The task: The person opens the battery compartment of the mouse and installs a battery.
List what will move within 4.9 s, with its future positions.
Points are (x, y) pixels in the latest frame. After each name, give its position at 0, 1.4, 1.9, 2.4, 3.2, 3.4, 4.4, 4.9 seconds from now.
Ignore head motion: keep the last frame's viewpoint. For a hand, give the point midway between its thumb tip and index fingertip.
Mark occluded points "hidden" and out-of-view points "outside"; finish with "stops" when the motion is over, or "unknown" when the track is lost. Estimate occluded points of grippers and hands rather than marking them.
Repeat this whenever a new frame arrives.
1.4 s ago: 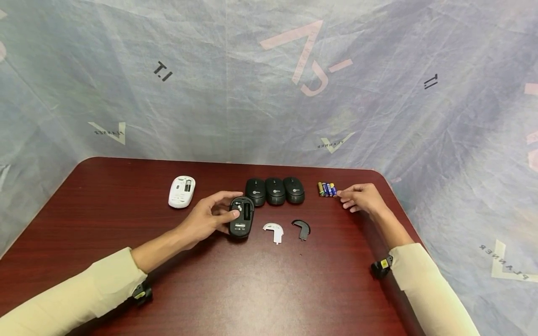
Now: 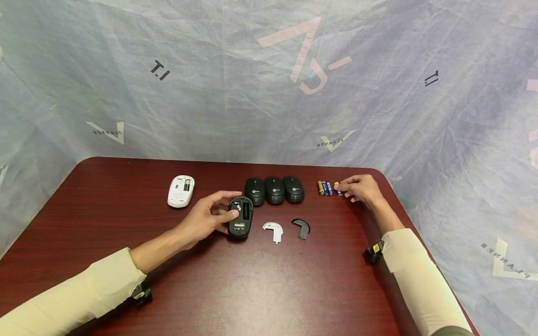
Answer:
blue and yellow AA battery: (339, 189) (343, 194) (333, 199) (305, 204) (266, 201) (262, 199) (255, 208) (255, 208)
right hand: (338, 185) (346, 190) (335, 195) (306, 199) (269, 196) (263, 194) (254, 205) (255, 198)

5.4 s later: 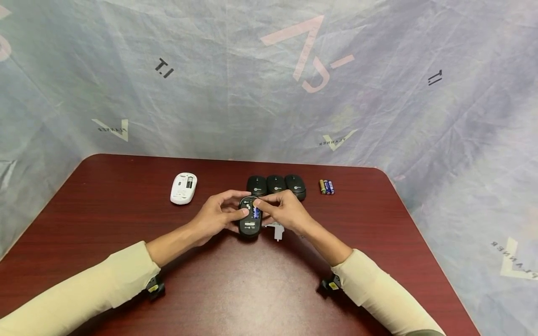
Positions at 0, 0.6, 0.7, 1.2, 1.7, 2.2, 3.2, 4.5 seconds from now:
black wireless mouse with red sensor light: (250, 216) (248, 216) (246, 216) (241, 218) (231, 208) (226, 198) (221, 191) hidden
blue and yellow AA battery: (256, 210) (254, 211) (252, 211) (247, 212) (237, 201) (231, 192) (228, 186) hidden
left hand: (250, 204) (247, 204) (246, 204) (240, 206) (231, 196) (225, 187) (221, 180) (240, 187)
right hand: (254, 203) (251, 203) (250, 203) (246, 205) (248, 208) (250, 204) (256, 193) (259, 186)

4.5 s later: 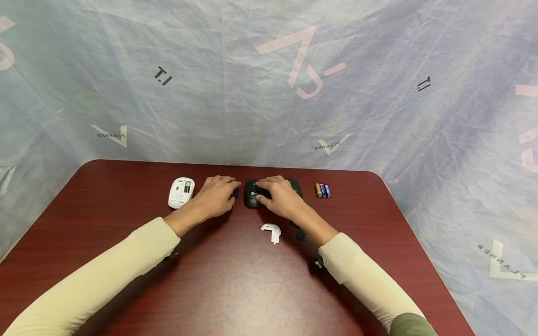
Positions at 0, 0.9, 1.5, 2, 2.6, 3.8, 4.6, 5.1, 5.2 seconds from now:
black wireless mouse: (252, 193) (253, 193) (250, 202) (246, 217) (246, 228) (247, 215) (249, 206) stops
left hand: (238, 191) (250, 188) (250, 203) (247, 218) (244, 231) (246, 215) (238, 195) (232, 194) (231, 194)
right hand: (256, 189) (258, 192) (252, 203) (250, 219) (251, 232) (250, 214) (254, 202) stops

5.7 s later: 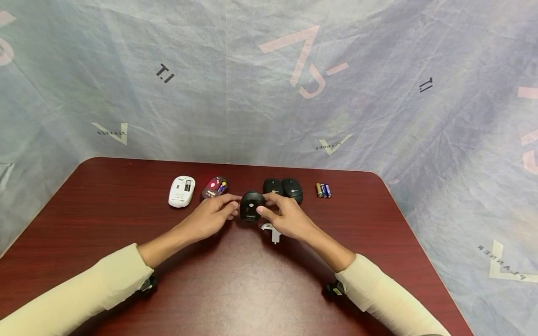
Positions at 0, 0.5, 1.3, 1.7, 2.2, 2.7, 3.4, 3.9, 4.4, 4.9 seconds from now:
black wireless mouse: (251, 207) (252, 215) (252, 215) (255, 218) (254, 219) (254, 222) stops
black battery cover: (256, 199) (257, 202) (257, 202) (260, 201) (259, 198) (264, 194) (284, 202) (306, 215) (320, 221) (320, 221)
left hand: (240, 201) (251, 201) (253, 199) (254, 202) (253, 204) (254, 208) stops
right hand: (258, 204) (258, 210) (257, 204) (259, 206) (260, 200) (266, 194) (281, 201) (307, 213) (322, 221) (321, 221)

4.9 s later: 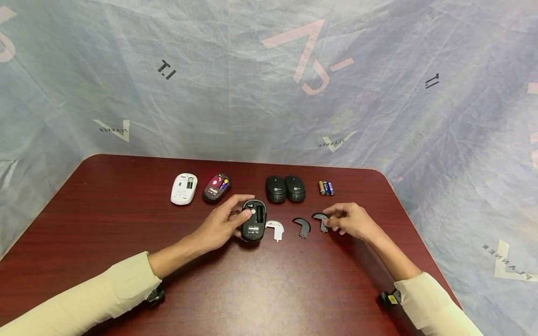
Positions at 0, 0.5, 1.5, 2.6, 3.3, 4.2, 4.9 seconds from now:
dark blue AA battery: (330, 189) (330, 189) (330, 189) (331, 188) (338, 190) (334, 195) (311, 200)
right hand: (324, 219) (325, 219) (334, 193) (333, 187) (336, 186) (336, 190) (312, 194)

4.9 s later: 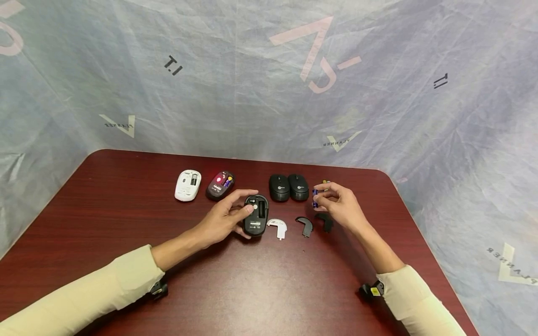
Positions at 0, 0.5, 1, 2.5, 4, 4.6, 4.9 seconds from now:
black wireless mouse: (256, 216) (257, 215) (259, 215) (261, 216) (257, 214) (247, 204) (247, 200)
dark blue AA battery: (315, 199) (297, 201) (284, 201) (268, 209) (263, 208) (252, 196) (252, 192)
left hand: (256, 201) (258, 201) (259, 201) (262, 201) (258, 199) (244, 190) (239, 192)
right hand: (316, 194) (298, 196) (284, 195) (268, 202) (262, 202) (254, 203) (255, 205)

